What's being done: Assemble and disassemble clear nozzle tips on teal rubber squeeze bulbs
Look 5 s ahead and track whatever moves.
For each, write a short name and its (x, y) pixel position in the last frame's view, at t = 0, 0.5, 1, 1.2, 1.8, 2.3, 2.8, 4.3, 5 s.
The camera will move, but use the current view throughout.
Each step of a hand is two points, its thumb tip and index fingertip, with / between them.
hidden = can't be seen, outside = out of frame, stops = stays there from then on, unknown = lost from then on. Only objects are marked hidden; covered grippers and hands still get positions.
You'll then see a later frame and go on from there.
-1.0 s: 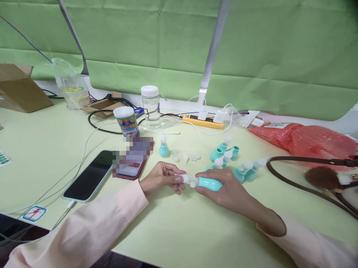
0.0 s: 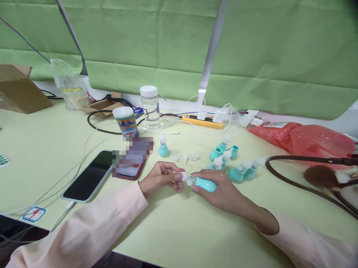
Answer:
teal rubber squeeze bulb: (205, 185) (194, 181) stops
clear plastic nozzle connector: (190, 180) (199, 178) (200, 175) stops
clear plastic nozzle connector: (174, 157) (174, 157) (174, 157) (174, 157) (174, 161) (175, 165) (172, 163) (184, 192) (184, 190)
white cone nozzle tip: (185, 176) (201, 175) (202, 170) stops
left hand: (184, 178)/(184, 177) (170, 164)/(175, 163) (167, 169)/(173, 163) (169, 169)/(174, 162) (174, 170)/(179, 168) (175, 169)/(178, 163) (170, 170)/(177, 171) (190, 189)/(194, 195) (188, 189)/(193, 198)
right hand: (194, 187)/(191, 186) (199, 183)/(195, 175) (201, 181)/(198, 164) (202, 181)/(202, 162) (202, 180)/(203, 164) (202, 181)/(202, 165) (202, 180)/(202, 164) (198, 195)/(191, 197) (195, 193)/(189, 194)

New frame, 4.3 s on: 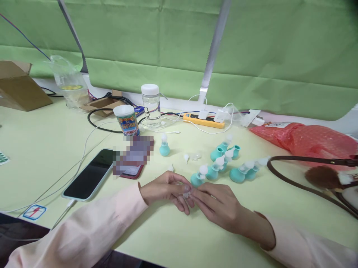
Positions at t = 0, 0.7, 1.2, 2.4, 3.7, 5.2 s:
teal rubber squeeze bulb: (235, 152) (235, 152) (235, 152) (235, 152) (235, 152) (241, 158)
clear plastic nozzle connector: (187, 192) (186, 190) (186, 188) (190, 191) (187, 190) (182, 182)
left hand: (192, 189)/(195, 194) (190, 189)/(194, 198) (189, 184)/(194, 198) (189, 197)/(202, 196) (193, 202)/(198, 188) (190, 184)/(192, 184)
right hand: (200, 195)/(192, 197) (197, 193)/(191, 194) (196, 201)/(189, 192) (196, 203)/(191, 186) (248, 141)/(247, 134) (254, 159)/(254, 148)

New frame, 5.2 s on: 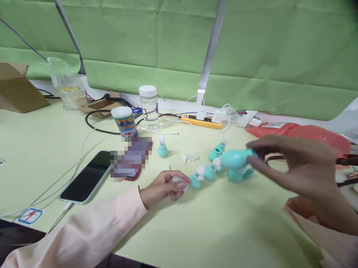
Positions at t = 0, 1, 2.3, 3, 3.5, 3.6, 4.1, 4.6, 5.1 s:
teal rubber squeeze bulb: (237, 159) (214, 200) (196, 211) (195, 209) (197, 212) (197, 212) (199, 204) (199, 202) (202, 202)
clear plastic nozzle connector: (180, 183) (177, 182) (182, 206) (183, 209) (186, 212) (187, 210) (189, 196) (190, 189) (193, 190)
white cone nozzle tip: (184, 159) (184, 159) (184, 159) (184, 159) (185, 160) (185, 160) (179, 165) (187, 177) (188, 180)
left hand: (187, 185)/(189, 184) (178, 193)/(188, 189) (184, 190)/(177, 209) (186, 192)/(180, 215) (182, 169)/(189, 167) (180, 168)/(186, 166) (182, 167)/(181, 165) (186, 178)/(188, 174) (186, 183)/(190, 178)
right hand: (250, 160)/(249, 149) (209, 207)/(200, 199) (191, 216)/(190, 213) (186, 227)/(185, 218) (189, 235)/(182, 227) (188, 234)/(182, 226) (186, 207)/(187, 208) (186, 200)/(190, 205) (190, 200)/(191, 204)

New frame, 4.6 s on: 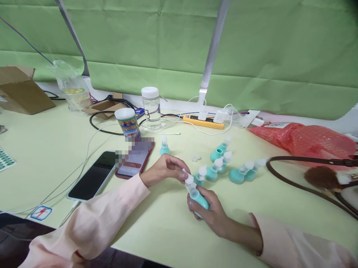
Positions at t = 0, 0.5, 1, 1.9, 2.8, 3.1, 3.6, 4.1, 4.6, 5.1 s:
teal rubber squeeze bulb: (201, 203) (203, 202) (207, 211) (214, 218) (262, 193) (231, 185) stops
clear plastic nozzle connector: (192, 189) (194, 190) (192, 194) (196, 198) (252, 188) (238, 179) stops
white cone nozzle tip: (189, 178) (189, 181) (185, 187) (187, 191) (229, 180) (243, 176) stops
left hand: (187, 179)/(189, 175) (188, 184)/(191, 179) (188, 189)/(190, 189) (192, 197)/(191, 194) (175, 171)/(177, 166) (173, 174)/(179, 167) (155, 175)/(155, 181) (170, 166)/(173, 169) (189, 160)/(193, 161) (192, 148)/(195, 150)
right hand: (188, 200)/(192, 205) (191, 201)/(193, 204) (192, 203)/(198, 211) (197, 206)/(200, 218) (252, 205)/(245, 194) (238, 185)/(235, 184) (240, 180)/(234, 176) (239, 176)/(235, 165) (245, 173)/(247, 169) (242, 176)/(246, 177)

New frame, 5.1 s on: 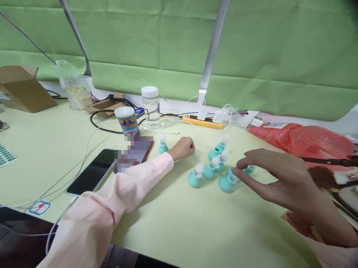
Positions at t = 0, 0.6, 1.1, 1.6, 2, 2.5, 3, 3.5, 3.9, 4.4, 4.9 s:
clear plastic nozzle connector: hidden hidden hidden (193, 153) (216, 165) (205, 189) (200, 193) (191, 194) (196, 195) (193, 194) (195, 192)
left hand: (190, 146)/(193, 149) (192, 159)/(194, 158) (202, 165)/(208, 160) (193, 157)/(195, 154) (207, 165)/(206, 164) (196, 191)/(200, 187) (196, 200)/(201, 190) (193, 189)/(195, 180) (196, 195)/(199, 194) (193, 191)/(196, 189) (192, 193)/(197, 191)
right hand: (237, 171)/(240, 171) (236, 168)/(240, 170) (237, 167)/(239, 169) (236, 167)/(239, 170) (225, 193)/(231, 175) (207, 191)/(211, 198) (199, 194)/(210, 198) (196, 201)/(193, 195) (196, 202)/(197, 196) (197, 198)/(198, 193) (197, 198)/(198, 193)

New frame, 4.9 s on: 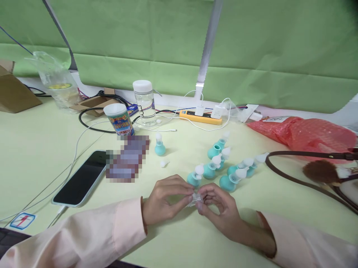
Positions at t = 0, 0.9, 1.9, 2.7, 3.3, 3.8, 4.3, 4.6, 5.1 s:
teal rubber squeeze bulb: (214, 151) (214, 151) (214, 151) (214, 151) (214, 151) (214, 151) (212, 153) (212, 152) (206, 198)
clear plastic nozzle connector: (195, 198) (195, 200) (193, 199) (193, 198) (194, 201) (191, 199) (193, 205) (193, 203) (182, 182)
left hand: (192, 199)/(198, 196) (195, 210)/(201, 198) (196, 198)/(195, 199) (193, 192)/(198, 198) (196, 202)/(196, 202) (193, 202)/(192, 198) (195, 207)/(195, 201) (194, 205)/(194, 200) (182, 174)/(182, 181)
right hand: (197, 203)/(199, 198) (198, 200)/(201, 196) (195, 204)/(194, 198) (195, 205)/(196, 197) (194, 209)/(194, 200) (226, 140)/(224, 138) (217, 152)/(219, 150) (216, 147)/(215, 145) (224, 202)/(233, 212)

